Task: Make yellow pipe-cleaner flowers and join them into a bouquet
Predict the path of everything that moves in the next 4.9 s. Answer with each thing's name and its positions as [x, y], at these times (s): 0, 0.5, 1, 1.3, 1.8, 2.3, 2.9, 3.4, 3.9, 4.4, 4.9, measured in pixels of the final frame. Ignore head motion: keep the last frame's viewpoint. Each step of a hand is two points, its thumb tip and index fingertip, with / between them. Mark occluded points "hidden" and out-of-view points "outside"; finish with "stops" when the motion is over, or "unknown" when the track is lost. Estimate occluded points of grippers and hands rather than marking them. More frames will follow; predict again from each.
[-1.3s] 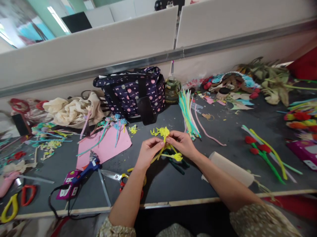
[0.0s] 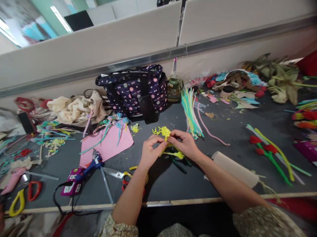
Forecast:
yellow pipe-cleaner flower bunch: [165, 138] [165, 139] [165, 138] [166, 137] [168, 140] [166, 140] [165, 139] [161, 144] [161, 150] [161, 147] [166, 147]
left hand: [166, 142]/[166, 145] [165, 143]/[164, 148] [164, 143]/[165, 146] [167, 144]/[168, 145] [161, 135]/[165, 142] [169, 143]/[168, 139] [162, 144]/[164, 137] [165, 140]/[168, 145] [166, 145]/[165, 147] [164, 142]/[162, 145] [164, 142]/[163, 148]
right hand: [168, 138]/[169, 141] [167, 141]/[169, 143] [167, 141]/[168, 143] [168, 139]/[170, 141] [173, 132]/[175, 136] [171, 136]/[171, 138] [173, 133]/[173, 135] [167, 141]/[168, 143] [168, 141]/[167, 142] stops

